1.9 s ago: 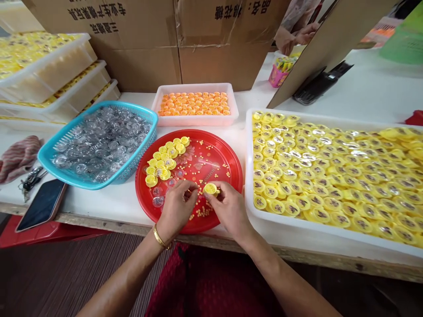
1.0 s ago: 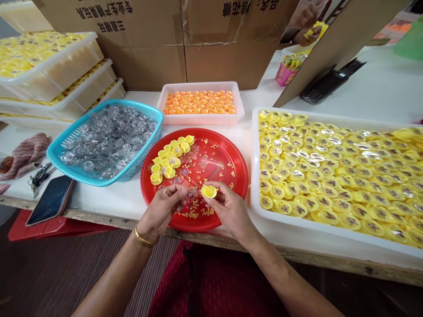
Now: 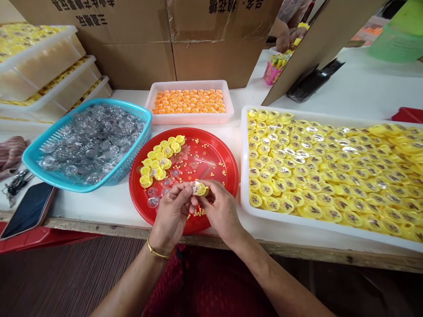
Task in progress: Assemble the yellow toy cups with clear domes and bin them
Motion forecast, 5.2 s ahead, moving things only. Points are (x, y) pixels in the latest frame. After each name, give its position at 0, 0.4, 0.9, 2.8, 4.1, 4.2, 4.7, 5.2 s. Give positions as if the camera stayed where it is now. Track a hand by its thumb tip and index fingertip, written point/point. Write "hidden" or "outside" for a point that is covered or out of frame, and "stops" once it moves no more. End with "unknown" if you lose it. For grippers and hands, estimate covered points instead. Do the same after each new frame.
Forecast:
yellow toy cup: (180, 140) (180, 140) (180, 140) (180, 140) (202, 158) (209, 171) (214, 189) (208, 191)
left hand: (196, 187)/(194, 187) (197, 186)/(192, 187) (198, 187)/(193, 186) (171, 184)/(172, 180) (174, 191)/(174, 193) (175, 187)/(176, 184) (200, 204)/(206, 205) (204, 195)/(206, 204)
right hand: (200, 193)/(197, 184) (201, 193)/(197, 185) (199, 190)/(195, 181) (304, 98)/(295, 105) (206, 161)/(204, 156) (211, 174)/(209, 169) (214, 192)/(211, 185) (205, 202)/(201, 198)

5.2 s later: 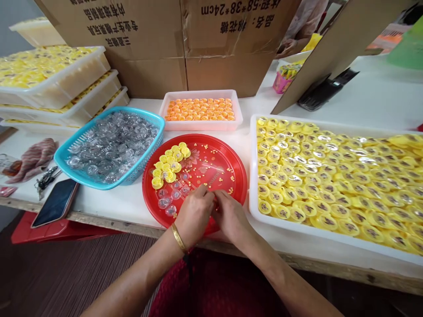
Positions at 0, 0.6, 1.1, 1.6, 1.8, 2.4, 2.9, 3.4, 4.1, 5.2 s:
yellow toy cup: (217, 195) (211, 197) (213, 194) (211, 192) (212, 194) (213, 194) (214, 192) (215, 188) (284, 162) hidden
clear plastic dome: hidden hidden (199, 190) (198, 190) (201, 191) (210, 193) (212, 191) (214, 187) (277, 162) hidden
left hand: (212, 198)/(214, 207) (186, 192)/(185, 192) (200, 195)/(199, 186) (202, 196)/(200, 184) (201, 198)/(203, 187) (209, 199)/(215, 188) (210, 198)/(218, 185) (210, 192)/(208, 186) (217, 191)/(213, 181) (191, 193)/(194, 190)
right hand: (212, 205)/(208, 202) (208, 199)/(208, 191) (211, 198)/(207, 189) (209, 197)/(205, 184) (214, 188)/(207, 188) (226, 182)/(208, 187) (224, 181)/(209, 188) (213, 192)/(213, 181) (279, 162)/(275, 157) unknown

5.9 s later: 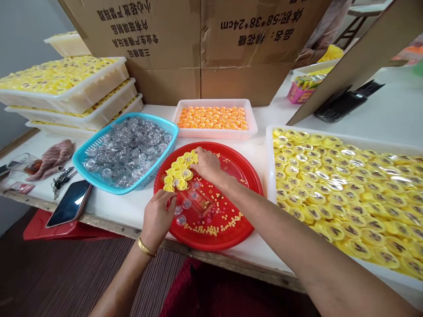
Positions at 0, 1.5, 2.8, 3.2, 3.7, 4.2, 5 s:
yellow toy cup: (196, 159) (224, 205) (226, 202) (228, 201) (225, 203) (225, 203) (229, 201)
clear plastic dome: hidden hidden (210, 199) (214, 200) (222, 200) (224, 201) (228, 199)
left hand: (175, 197)/(178, 195) (202, 193)/(202, 198) (208, 198)/(209, 193) (210, 200)/(213, 195) (217, 204)/(220, 196) (222, 201)/(225, 198) (226, 204)/(227, 194)
right hand: (193, 166)/(196, 153) (225, 209)/(225, 197) (230, 202)/(227, 195) (232, 201)/(227, 195) (231, 201)/(225, 195) (232, 199)/(224, 194) (229, 204)/(229, 197)

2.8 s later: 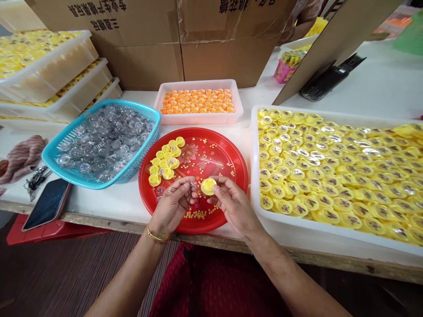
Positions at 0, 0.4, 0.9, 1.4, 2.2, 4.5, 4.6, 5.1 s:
clear plastic dome: (194, 185) (198, 185) (206, 184) (209, 185) (212, 183) hidden hidden hidden
left hand: (191, 184)/(193, 178) (194, 185)/(197, 180) (201, 189)/(204, 180) (206, 186)/(209, 182) (210, 188)/(211, 178) (172, 173)/(174, 168) (170, 168)/(169, 162) (172, 161)/(173, 166)
right hand: (213, 185)/(211, 179) (215, 184)/(211, 179) (213, 184)/(209, 179) (215, 182)/(209, 179) (212, 187)/(213, 180) (286, 115)/(293, 117) (287, 118)/(288, 120) (185, 171)/(182, 161)

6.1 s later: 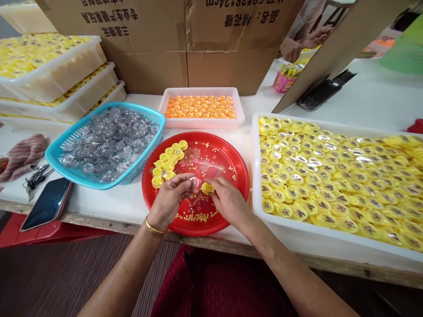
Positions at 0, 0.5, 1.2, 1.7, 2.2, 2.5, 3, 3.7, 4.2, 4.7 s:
clear plastic dome: (194, 183) (197, 186) (199, 186) (196, 188) hidden hidden hidden (209, 186) hidden hidden
left hand: (194, 181)/(195, 176) (199, 184)/(196, 180) (200, 189)/(197, 182) (198, 185)/(197, 187) (211, 186)/(209, 187) (210, 185)/(208, 190) (210, 184)/(207, 188) (210, 185)/(211, 184) (212, 183)/(211, 191) (214, 188)/(210, 194)
right hand: (213, 192)/(205, 181) (213, 190)/(211, 188) (207, 187)/(208, 185) (212, 183)/(211, 184) (212, 185)/(211, 185) (212, 185)/(210, 186) (215, 182)/(212, 185) (216, 182)/(215, 182) (214, 183)/(211, 184) (213, 183)/(209, 186)

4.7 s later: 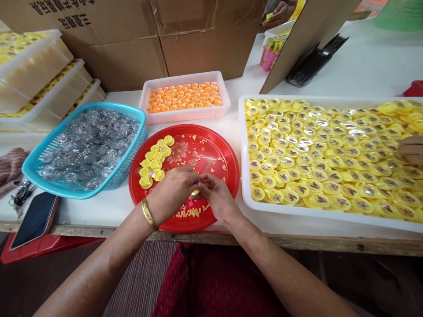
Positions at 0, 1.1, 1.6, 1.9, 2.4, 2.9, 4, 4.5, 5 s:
yellow toy cup: (195, 191) (198, 183) (199, 188) (199, 185) (198, 180) (199, 179) (196, 177) stops
clear plastic dome: hidden hidden hidden hidden (194, 177) (199, 175) (193, 177) (186, 177) (183, 177)
left hand: (199, 183)/(197, 189) (202, 179)/(199, 184) (197, 181)/(199, 186) (199, 185)/(204, 189) (195, 173)/(190, 171) (198, 166)/(195, 166) (191, 179)/(188, 180) (184, 178)/(184, 179) (181, 178)/(181, 177)
right hand: (195, 178)/(195, 181) (199, 174)/(199, 175) (197, 176)/(197, 179) (199, 175)/(199, 177) (201, 173)/(202, 173) (201, 175)/(203, 173) (198, 176)/(200, 173) (206, 171)/(202, 174) (206, 171)/(201, 174)

